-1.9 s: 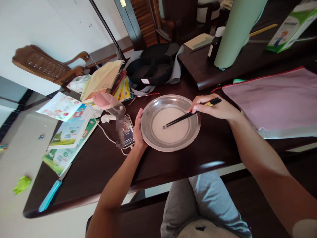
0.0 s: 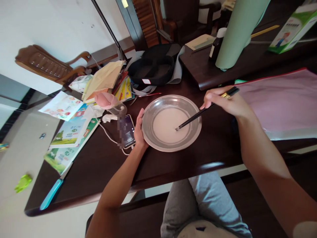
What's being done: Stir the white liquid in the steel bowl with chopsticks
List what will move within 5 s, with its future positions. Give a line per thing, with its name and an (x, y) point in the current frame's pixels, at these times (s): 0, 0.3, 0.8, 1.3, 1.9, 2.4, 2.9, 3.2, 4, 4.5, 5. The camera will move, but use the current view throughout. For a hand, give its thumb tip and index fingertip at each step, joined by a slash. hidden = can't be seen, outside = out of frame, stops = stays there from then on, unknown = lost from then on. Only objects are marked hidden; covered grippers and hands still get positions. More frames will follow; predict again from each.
pair of black chopsticks with gold bands: (207, 109) (207, 105) (209, 108) (197, 114) (206, 105) (209, 109) (198, 115) (207, 110) (208, 109) (196, 115) (195, 111)
right hand: (199, 96)/(204, 109) (199, 94)/(203, 106) (200, 94)/(205, 108) (193, 105)/(199, 114) (199, 94)/(203, 106) (201, 95)/(206, 109) (194, 106)/(199, 115) (198, 97)/(204, 110) (199, 96)/(205, 109) (192, 107)/(198, 115) (192, 105)/(197, 112)

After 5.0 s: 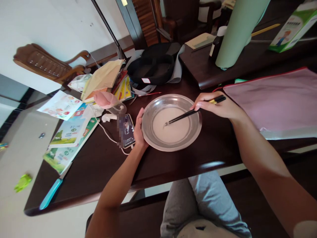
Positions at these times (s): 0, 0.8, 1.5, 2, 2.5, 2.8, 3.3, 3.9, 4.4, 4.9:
pair of black chopsticks with gold bands: (195, 111) (197, 110) (200, 113) (196, 111) (203, 106) (197, 112) (204, 105) (201, 113) (198, 109) (210, 106)
right hand: (192, 104)/(197, 112) (194, 102)/(199, 110) (195, 103)/(201, 113) (193, 105)/(197, 112) (197, 97)/(201, 107) (195, 104)/(199, 112) (198, 96)/(201, 108) (196, 103)/(201, 114) (194, 103)/(198, 111) (201, 93)/(205, 107)

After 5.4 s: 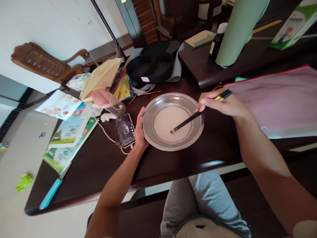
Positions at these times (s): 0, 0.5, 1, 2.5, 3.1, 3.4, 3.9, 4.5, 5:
pair of black chopsticks with gold bands: (201, 112) (195, 111) (208, 103) (195, 110) (207, 110) (206, 105) (206, 110) (197, 107) (208, 104)
right hand: (195, 101)/(201, 112) (192, 104)/(196, 112) (200, 91)/(204, 105) (192, 105)/(196, 111) (198, 96)/(202, 109) (198, 95)/(201, 106) (197, 97)/(202, 111) (192, 102)/(196, 109) (199, 93)/(203, 106)

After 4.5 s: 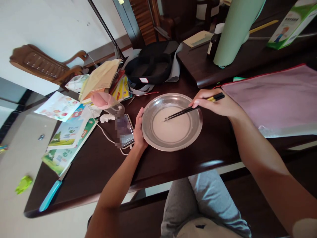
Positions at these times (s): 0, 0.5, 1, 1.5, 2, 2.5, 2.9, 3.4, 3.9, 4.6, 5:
pair of black chopsticks with gold bands: (195, 107) (205, 105) (204, 111) (194, 114) (193, 109) (204, 104) (204, 104) (205, 108) (195, 114) (206, 106) (207, 106)
right hand: (190, 102)/(194, 109) (196, 93)/(201, 106) (194, 99)/(201, 111) (190, 107)/(195, 114) (189, 106)/(194, 111) (196, 94)/(200, 106) (195, 95)/(200, 106) (195, 94)/(201, 108) (190, 105)/(194, 114) (195, 95)/(200, 107) (196, 94)/(202, 106)

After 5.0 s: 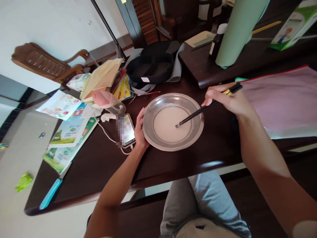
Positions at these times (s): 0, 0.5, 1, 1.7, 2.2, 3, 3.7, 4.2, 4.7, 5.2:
pair of black chopsticks with gold bands: (209, 106) (202, 112) (194, 113) (209, 106) (205, 111) (207, 110) (208, 106) (207, 110) (198, 114) (194, 112)
right hand: (199, 93)/(204, 106) (195, 102)/(201, 112) (191, 107)/(196, 114) (198, 94)/(203, 107) (196, 100)/(201, 111) (197, 98)/(202, 110) (198, 96)/(203, 108) (197, 97)/(202, 110) (194, 105)/(198, 114) (192, 105)/(197, 112)

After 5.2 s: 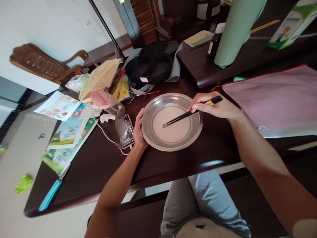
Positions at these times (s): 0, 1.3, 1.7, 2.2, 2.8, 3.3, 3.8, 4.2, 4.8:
pair of black chopsticks with gold bands: (193, 112) (195, 108) (193, 112) (198, 106) (211, 105) (207, 108) (200, 112) (202, 111) (197, 108)
right hand: (191, 105)/(196, 112) (193, 100)/(196, 108) (191, 105)/(195, 112) (193, 98)/(197, 107) (201, 92)/(205, 106) (198, 95)/(203, 108) (194, 102)/(199, 112) (195, 100)/(199, 111) (193, 101)/(197, 109)

